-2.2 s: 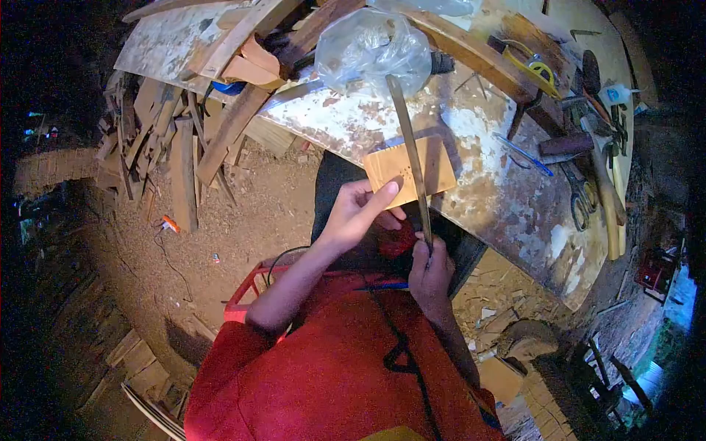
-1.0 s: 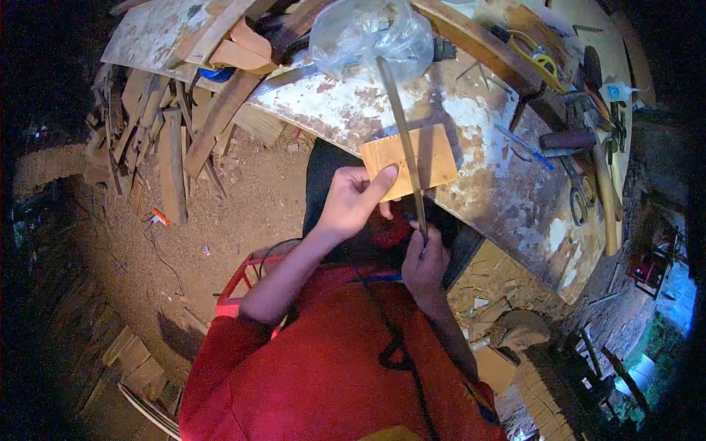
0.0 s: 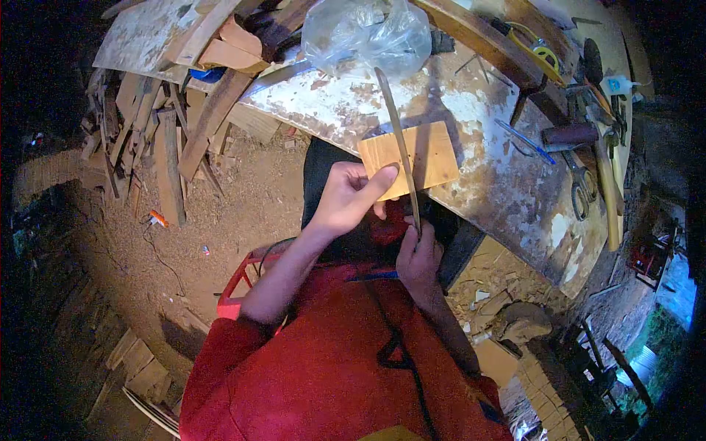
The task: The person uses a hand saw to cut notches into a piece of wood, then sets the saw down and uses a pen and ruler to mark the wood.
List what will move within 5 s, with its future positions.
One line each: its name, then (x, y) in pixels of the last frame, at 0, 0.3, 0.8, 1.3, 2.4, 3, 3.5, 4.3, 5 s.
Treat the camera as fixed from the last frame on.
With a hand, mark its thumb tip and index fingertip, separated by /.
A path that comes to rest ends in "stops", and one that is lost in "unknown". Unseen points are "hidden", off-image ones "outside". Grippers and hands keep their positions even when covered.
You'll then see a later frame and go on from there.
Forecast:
rectangular light wooden block: (408, 161) (409, 161) (409, 160) (409, 160) (388, 148) stops
narrow metal hand saw: (403, 149) (409, 151) (414, 152) (414, 168) (382, 159) (392, 174) (378, 143) (401, 170) (384, 153)
left hand: (390, 170)/(391, 195) (392, 171)/(394, 193) (392, 170)/(396, 191) (391, 170)/(392, 193) (367, 156)/(369, 185) (370, 160)/(372, 181) stops
right hand: (410, 229)/(411, 219) (409, 230)/(410, 222) (409, 231)/(410, 226) (412, 233)/(411, 228) (389, 227)/(394, 218) (384, 227)/(391, 212) (382, 219)/(386, 201) (382, 218)/(383, 204) (383, 210)/(386, 201)

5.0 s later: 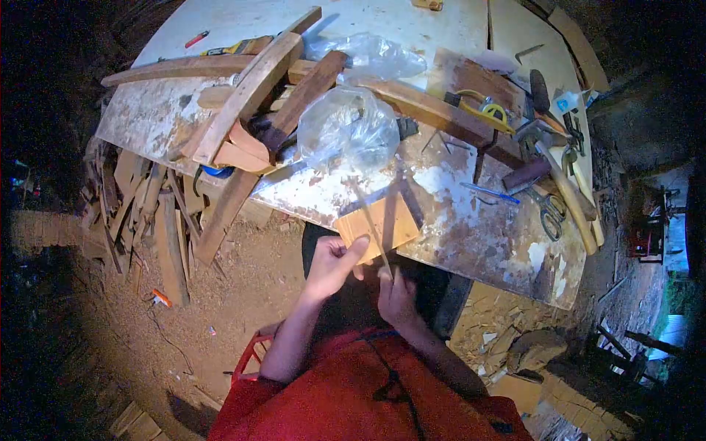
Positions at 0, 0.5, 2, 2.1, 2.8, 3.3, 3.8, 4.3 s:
rectangular light wooden block: (377, 227) (376, 227) (376, 229) (375, 225) (364, 226) stops
narrow metal hand saw: (374, 229) (386, 254) (391, 247) (394, 246) (389, 240) (397, 245) (376, 219) (399, 239)
left hand: (364, 238)/(370, 253) (365, 241)/(371, 255) (365, 244)/(370, 252) (365, 242)/(370, 250) (355, 243)/(363, 246) (354, 243)/(363, 247) (357, 248)/(361, 246) (356, 251)/(358, 243)
right hand: (380, 277)/(382, 270) (384, 284)/(382, 280) (385, 284)/(385, 281) (384, 282)/(384, 280) (391, 287)/(393, 283) (387, 286)/(389, 283) (385, 269)/(383, 273) (382, 279)/(383, 280)

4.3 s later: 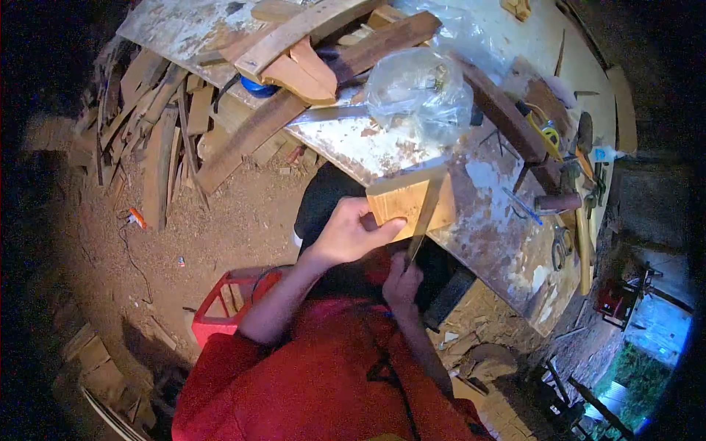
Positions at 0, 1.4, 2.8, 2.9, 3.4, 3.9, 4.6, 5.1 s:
narrow metal hand saw: (424, 220) (429, 224) (396, 214) (394, 230) (380, 197) (385, 206) (378, 198) (394, 222)
left hand: (398, 223)/(400, 214) (409, 231)/(406, 213) (395, 216)/(393, 227) (396, 213)/(394, 223) (396, 211)/(395, 221) (396, 209)/(396, 217) stops
right hand: (397, 256)/(394, 257) (389, 251)/(393, 242) (393, 252)/(393, 242) (385, 259)/(385, 251) (389, 248)/(389, 243) (390, 248)/(389, 244) (391, 243)/(392, 238) (388, 248)/(389, 237)

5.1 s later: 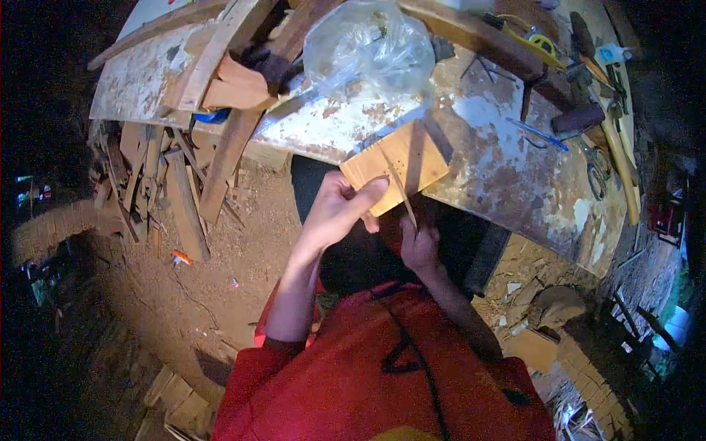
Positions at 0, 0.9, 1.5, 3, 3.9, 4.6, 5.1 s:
narrow metal hand saw: (402, 191) (390, 191) (390, 190) (426, 177) (436, 161) (431, 157) (440, 145)
right hand: (403, 220)/(401, 208) (402, 221)/(406, 212) (402, 221)/(401, 210) (406, 216)/(404, 212) (404, 215)/(402, 216) (404, 210)/(406, 219) (408, 219)/(408, 227)

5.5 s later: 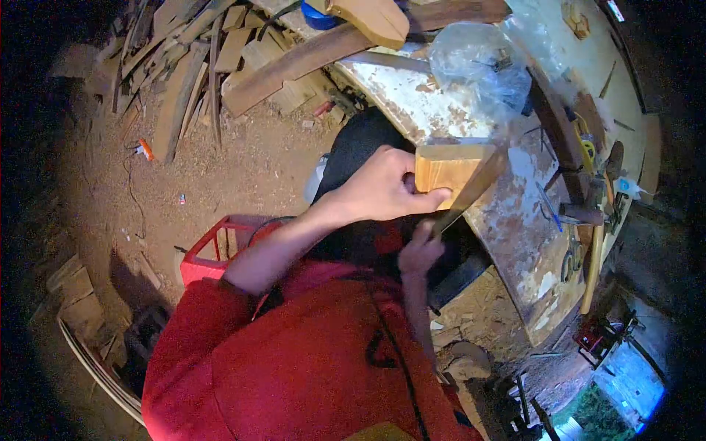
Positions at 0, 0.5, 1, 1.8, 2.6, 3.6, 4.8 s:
narrow metal hand saw: (473, 190) (491, 183) (478, 192) (445, 199) (438, 188) (443, 192) (454, 195)
left hand: (438, 197)/(437, 184) (434, 206)/(434, 188) (436, 201)/(437, 180) (439, 185)/(434, 187) (441, 175)/(436, 186) (440, 171)/(435, 182) (441, 192)/(441, 178)
right hand: (428, 221)/(420, 224) (426, 216)/(419, 213) (430, 215)/(423, 209) (410, 221)/(410, 219) (413, 217)/(416, 211) (410, 215)/(406, 214) (413, 215)/(412, 209)

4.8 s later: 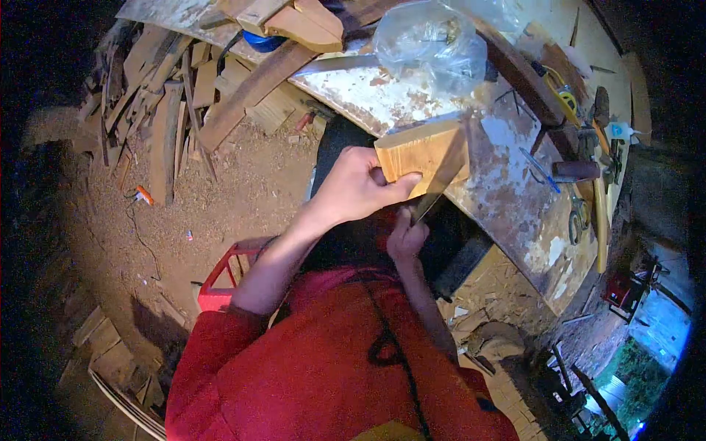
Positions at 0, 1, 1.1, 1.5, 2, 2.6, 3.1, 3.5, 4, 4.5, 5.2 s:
narrow metal hand saw: (440, 180) (463, 208) (497, 192) (457, 174) (435, 161) (410, 152) (406, 155) (407, 154) (407, 155) (409, 167) (424, 176)
left hand: (414, 181)/(412, 166) (408, 177)/(403, 174) (410, 173)/(407, 176) (404, 161)/(407, 172) (401, 162)/(403, 162) (402, 144)/(405, 171) (403, 148)/(405, 172) (407, 154)/(405, 177) (410, 151)/(406, 173) (405, 154)/(400, 177) (408, 157)/(399, 177)
right hand: (403, 207)/(402, 202) (421, 214)/(413, 214) (430, 210)/(421, 209) (427, 212)/(420, 210) (420, 214)/(413, 214) (404, 210)/(405, 212) (404, 210)/(406, 209) (402, 210)/(404, 210) stops

